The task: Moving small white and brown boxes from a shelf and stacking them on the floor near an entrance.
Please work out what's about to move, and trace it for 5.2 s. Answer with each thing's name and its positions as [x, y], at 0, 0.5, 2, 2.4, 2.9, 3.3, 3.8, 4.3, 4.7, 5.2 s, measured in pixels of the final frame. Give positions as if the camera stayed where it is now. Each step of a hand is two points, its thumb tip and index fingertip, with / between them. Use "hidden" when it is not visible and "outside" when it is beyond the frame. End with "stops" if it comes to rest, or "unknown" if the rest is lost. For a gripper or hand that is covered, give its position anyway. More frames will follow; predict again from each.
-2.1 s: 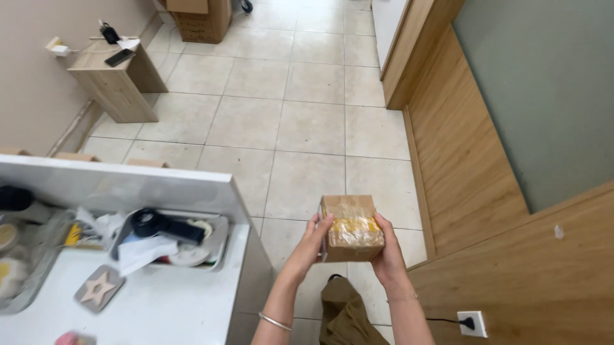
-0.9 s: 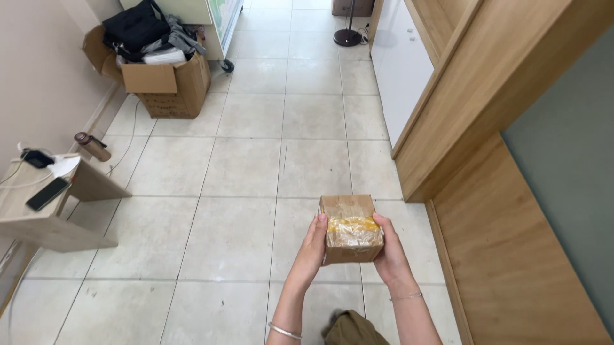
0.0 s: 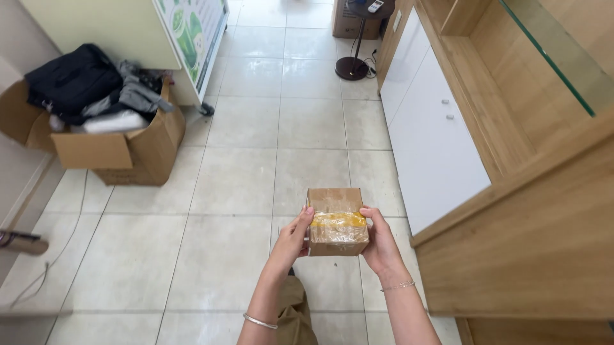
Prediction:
small brown box with yellow tape: [337, 222] [317, 84] outside outside outside outside outside outside outside outside
left hand: [310, 210]/[307, 206] [296, 64]/[294, 80] outside outside outside outside outside outside outside outside
right hand: [366, 211]/[356, 205] [338, 74]/[333, 79] outside outside outside outside outside outside outside outside

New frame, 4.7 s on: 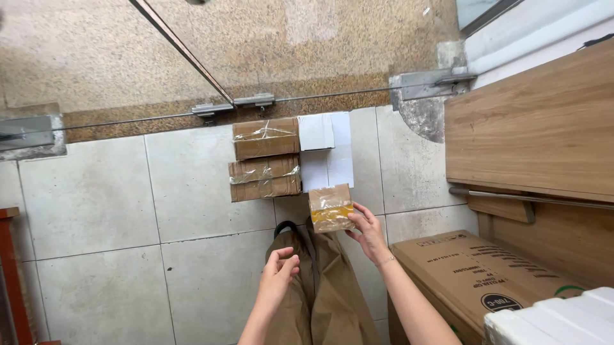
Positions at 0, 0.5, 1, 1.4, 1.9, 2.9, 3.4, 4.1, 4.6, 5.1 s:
small brown box with yellow tape: [331, 209] [321, 177] [317, 170] [316, 171] [316, 171] hidden hidden hidden hidden hidden
left hand: [295, 258]/[293, 250] [316, 203]/[299, 190] [320, 199]/[302, 183] [303, 231]/[301, 224] [254, 321]/[249, 309] outside outside outside outside outside
right hand: [351, 216]/[352, 204] [340, 185]/[340, 174] [338, 182]/[339, 171] [361, 206]/[355, 205] [320, 234]/[313, 232] outside outside outside outside outside

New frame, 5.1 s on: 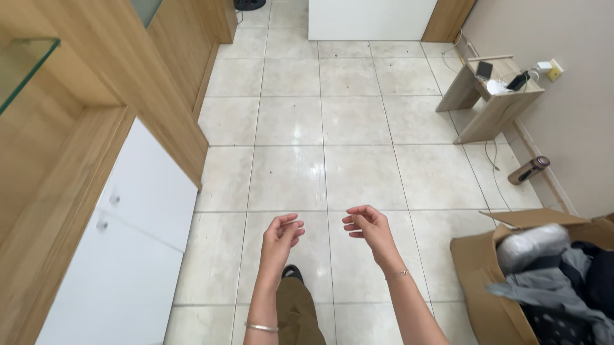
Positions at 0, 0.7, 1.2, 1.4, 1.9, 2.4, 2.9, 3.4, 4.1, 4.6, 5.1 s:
left hand: [294, 221]/[297, 214] [276, 65]/[271, 65] [265, 9]/[266, 11] outside outside outside outside outside outside outside outside
right hand: [356, 213]/[349, 211] [316, 63]/[312, 64] [302, 3]/[298, 4] outside outside outside outside outside outside outside outside

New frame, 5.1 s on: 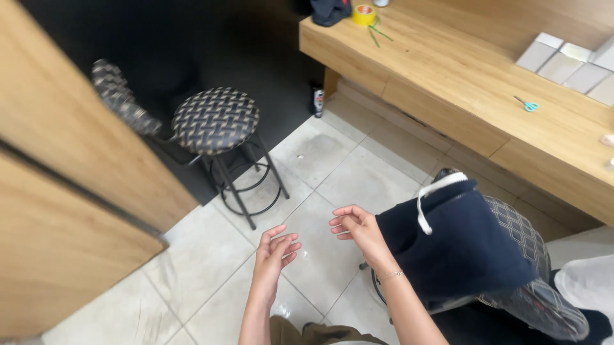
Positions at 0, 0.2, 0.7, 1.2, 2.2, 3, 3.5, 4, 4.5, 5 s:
small white carton: [538, 53] [538, 53] [538, 53] [538, 53] [538, 53] [537, 72] [534, 62] [530, 50] [452, 44] [375, 76]
left hand: [285, 237]/[285, 227] [301, 187]/[301, 180] [341, 96]/[340, 93] [406, 84]/[402, 85] [516, 38]/[515, 23] [531, 74]/[537, 63] [530, 66]/[534, 47] [533, 53]/[522, 32] [459, 28]/[429, 27] [378, 68]/[349, 85]
right hand: [343, 218]/[335, 214] [357, 186]/[349, 183] [388, 124]/[385, 122] [452, 119]/[452, 119] [526, 93]/[525, 96] [553, 103]/[550, 106] [565, 108]/[559, 109] [554, 53]/[547, 58] [467, 41]/[455, 45] [388, 59]/[372, 69]

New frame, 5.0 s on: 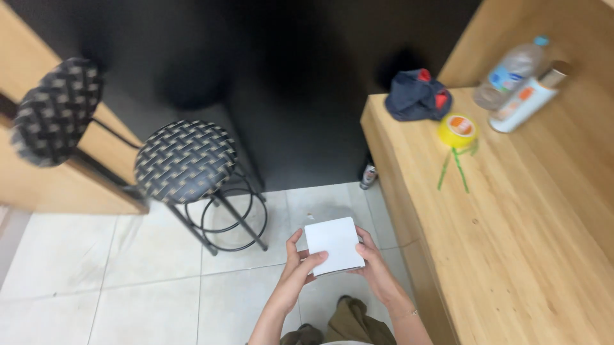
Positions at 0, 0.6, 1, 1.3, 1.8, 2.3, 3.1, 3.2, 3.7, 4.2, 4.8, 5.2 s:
small white carton: [334, 246] [161, 239] [25, 311] outside outside hidden hidden hidden hidden hidden hidden hidden
left hand: [321, 252]/[298, 231] [145, 251]/[131, 256] outside outside outside unknown
right hand: [360, 243]/[352, 227] [170, 224]/[168, 219] [21, 288]/[33, 294] outside outside unknown

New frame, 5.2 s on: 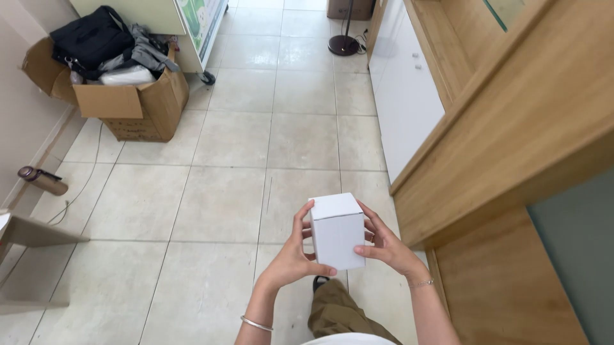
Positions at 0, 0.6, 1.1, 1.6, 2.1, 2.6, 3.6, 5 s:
small white carton: [337, 232] [309, 78] [290, 5] outside outside outside outside outside
left hand: [337, 275]/[312, 200] [309, 99]/[292, 63] [287, 12]/outside outside outside outside outside outside
right hand: [355, 247]/[357, 200] [319, 84]/[323, 61] [293, 5]/outside outside outside outside outside outside

